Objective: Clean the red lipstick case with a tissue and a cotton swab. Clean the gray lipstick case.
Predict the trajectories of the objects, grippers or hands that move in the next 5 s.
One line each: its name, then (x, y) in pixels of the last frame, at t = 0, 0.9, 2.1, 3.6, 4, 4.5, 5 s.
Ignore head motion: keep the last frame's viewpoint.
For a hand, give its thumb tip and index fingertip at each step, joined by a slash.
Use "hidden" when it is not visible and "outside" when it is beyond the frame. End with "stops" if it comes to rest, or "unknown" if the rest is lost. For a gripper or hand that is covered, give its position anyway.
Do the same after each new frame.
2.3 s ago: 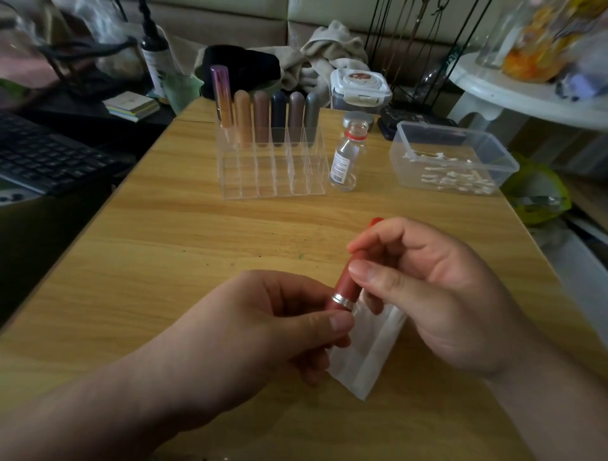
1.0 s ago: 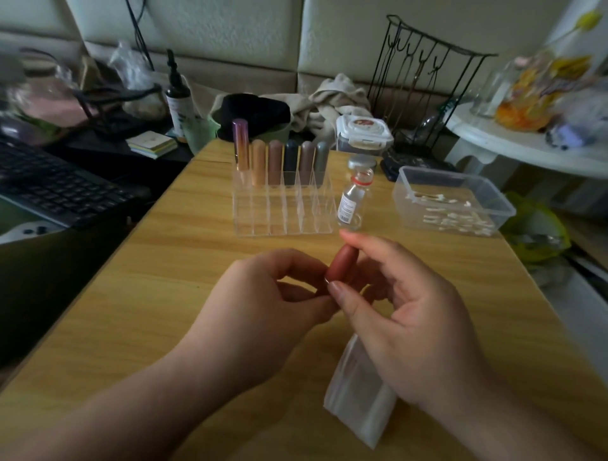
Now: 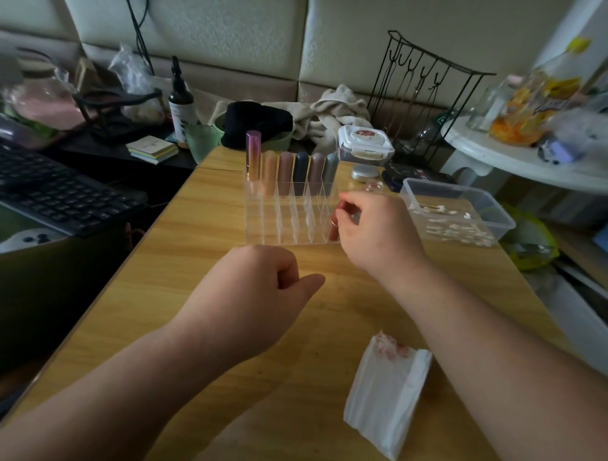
gray lipstick tube: hidden hidden (381, 336) (382, 299) (387, 297) (390, 290) (380, 312)
gray lipstick cap: (331, 167) (331, 168) (359, 288) (344, 287) (329, 283) (317, 285) (336, 298)
left hand: (324, 274)/(286, 302) (319, 263)/(305, 271) (374, 323)/(371, 265) (346, 321)/(340, 280) (336, 291)/(339, 272) (342, 295)/(325, 254) (406, 357)/(379, 286)
right hand: (342, 208)/(338, 193) (330, 165)/(328, 137) (362, 352)/(365, 312) (368, 311)/(374, 307) (371, 311)/(377, 303) (371, 304)/(378, 298) (369, 335)/(370, 317)

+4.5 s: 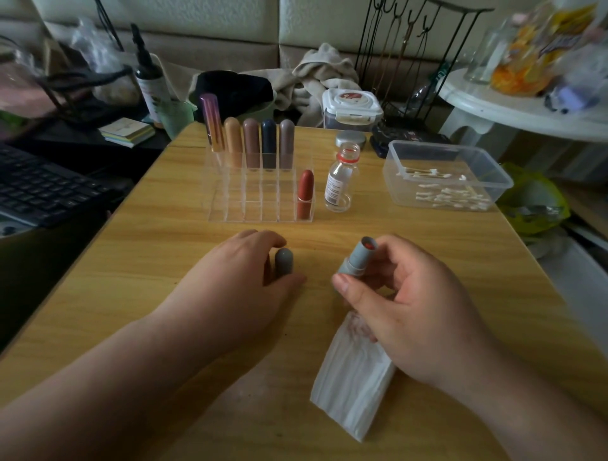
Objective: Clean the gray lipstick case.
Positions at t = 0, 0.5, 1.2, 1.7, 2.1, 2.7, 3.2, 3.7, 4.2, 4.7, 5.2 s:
gray lipstick tube: (354, 263) (330, 289) (314, 297) (303, 291) (310, 295) (313, 299) (301, 288) (302, 290) (348, 261) (333, 261) (334, 262)
left hand: (311, 271)/(295, 229) (347, 339)/(331, 259) (339, 319)/(330, 289) (323, 293)/(322, 284) (323, 293)/(331, 288) (321, 294)/(334, 293) (304, 275)/(319, 275) (316, 287)/(319, 282) (277, 265)/(279, 239) (272, 261)/(266, 250) (296, 278)/(288, 222)
right hand: (335, 280)/(344, 272) (318, 314)/(325, 294) (306, 325)/(298, 298) (298, 329)/(302, 320) (287, 324)/(286, 331) (303, 338)/(304, 363) (281, 343)/(307, 337) (300, 325)/(298, 340) (329, 273)/(344, 275) (319, 271)/(331, 272) (338, 293)/(347, 262)

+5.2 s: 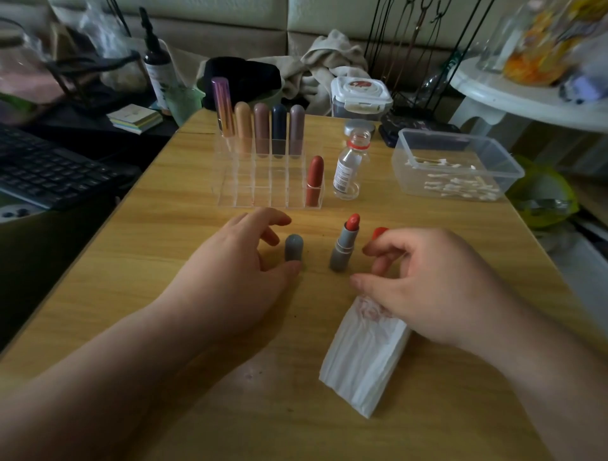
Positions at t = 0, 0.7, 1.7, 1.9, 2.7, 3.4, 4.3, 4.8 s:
gray lipstick cap: (294, 249) (329, 309) (354, 321) (352, 319) (344, 309) (323, 304) (328, 310) (336, 325)
stained white tissue: (364, 354) (352, 369) (406, 362) (395, 347) (415, 320) (390, 320) (391, 324) (408, 348)
left hand: (306, 261)/(298, 207) (341, 306)/(333, 301) (360, 333)/(355, 314) (356, 326)/(359, 312) (355, 327)/(358, 309) (346, 327)/(322, 303) (337, 325)/(340, 320) (342, 292)/(350, 372)
right hand: (348, 277)/(357, 247) (358, 336)/(379, 327) (419, 346)/(368, 307) (384, 333)/(344, 297) (374, 317)/(383, 324) (354, 356)/(356, 300) (347, 342)/(356, 309) (354, 340)/(368, 337)

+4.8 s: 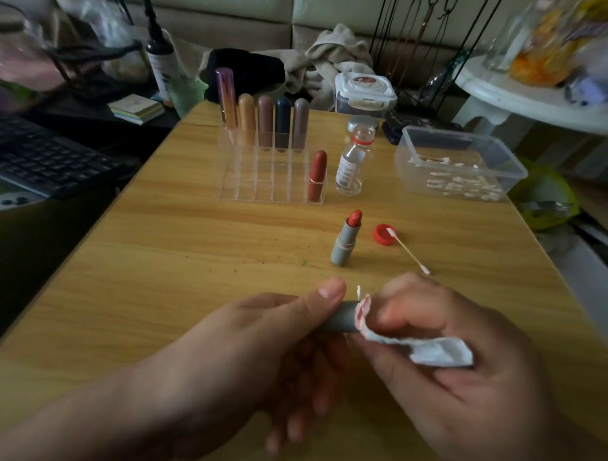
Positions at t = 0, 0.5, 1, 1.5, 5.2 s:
gray lipstick tube: (346, 240) (346, 240) (346, 240) (346, 240) (350, 194)
gray lipstick cap: (337, 317) (336, 315) (339, 314) (351, 310) hidden
stained white tissue: (409, 342) (395, 315) (393, 339) (413, 328) (439, 285)
left hand: (345, 285)/(350, 366) (355, 352)/(351, 281) (349, 335)/(353, 306) (348, 298)/(352, 339) (361, 231)/(330, 117)
right hand: (354, 333)/(370, 330) (362, 327)/(358, 299) (369, 329)/(360, 307) (360, 318)/(373, 315) (391, 245)/(381, 214)

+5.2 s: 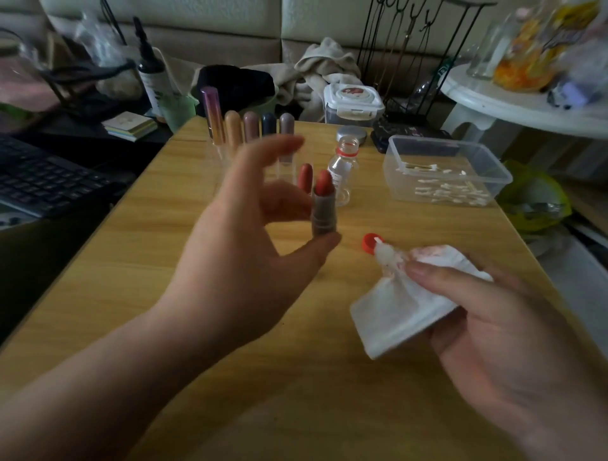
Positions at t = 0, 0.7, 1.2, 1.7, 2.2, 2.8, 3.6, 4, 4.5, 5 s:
gray lipstick tube: (324, 211) (326, 282) (317, 289) (328, 290) (339, 295) (363, 299) (369, 305) (375, 305) stops
stained white tissue: (410, 299) (386, 328) (369, 334) (363, 349) (359, 364) (358, 346) (358, 348) (371, 357) stops
left hand: (341, 246)/(305, 136) (354, 355)/(346, 313) (348, 339)/(332, 310) (351, 347)/(343, 306) (351, 365)/(348, 324) (355, 349)/(361, 338) (373, 357)/(352, 326) (359, 337)/(362, 350) (351, 333)/(359, 352) (352, 326)/(361, 344)
right hand: (362, 262)/(356, 230) (388, 332)/(413, 316) (375, 313)/(366, 310) (359, 326)/(348, 298) (365, 349)/(338, 305) (355, 337)/(351, 312) (355, 342)/(361, 320) (366, 354)/(367, 318) (370, 343)/(376, 326) (377, 336)/(377, 318)

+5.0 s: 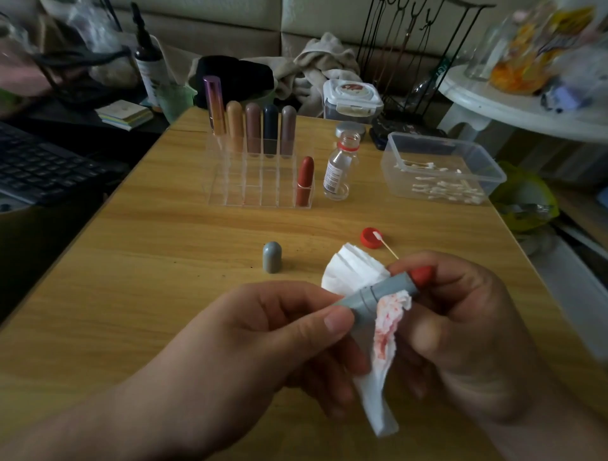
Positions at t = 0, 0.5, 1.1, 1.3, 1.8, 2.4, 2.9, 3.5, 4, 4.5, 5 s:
gray lipstick tube: (377, 297) (379, 299) (374, 311) (377, 311) (376, 313) (366, 313) (363, 312) (370, 322) (382, 317) (378, 324) (361, 309)
stained white tissue: (375, 337) (365, 340) (368, 344) (372, 348) (376, 347) (371, 344) (368, 343) (379, 358) (385, 361) (374, 360) (358, 351)
left hand: (358, 312)/(364, 330) (355, 327)/(349, 320) (366, 365)/(350, 318) (357, 326)/(353, 320) (340, 316)/(359, 321) (349, 353)/(342, 303) (348, 342)/(345, 291) (367, 366)/(352, 295) (377, 354)/(367, 354) (375, 374)/(356, 317) (356, 342)/(340, 325)
right hand: (382, 321)/(382, 305) (391, 330)/(373, 299) (379, 353)/(380, 320) (378, 348)/(382, 318) (386, 368)/(390, 319) (391, 378)/(391, 320) (388, 363)/(392, 319) (382, 341)/(392, 324) (371, 344)/(379, 318) (361, 368)/(382, 334) (355, 324)/(358, 309)

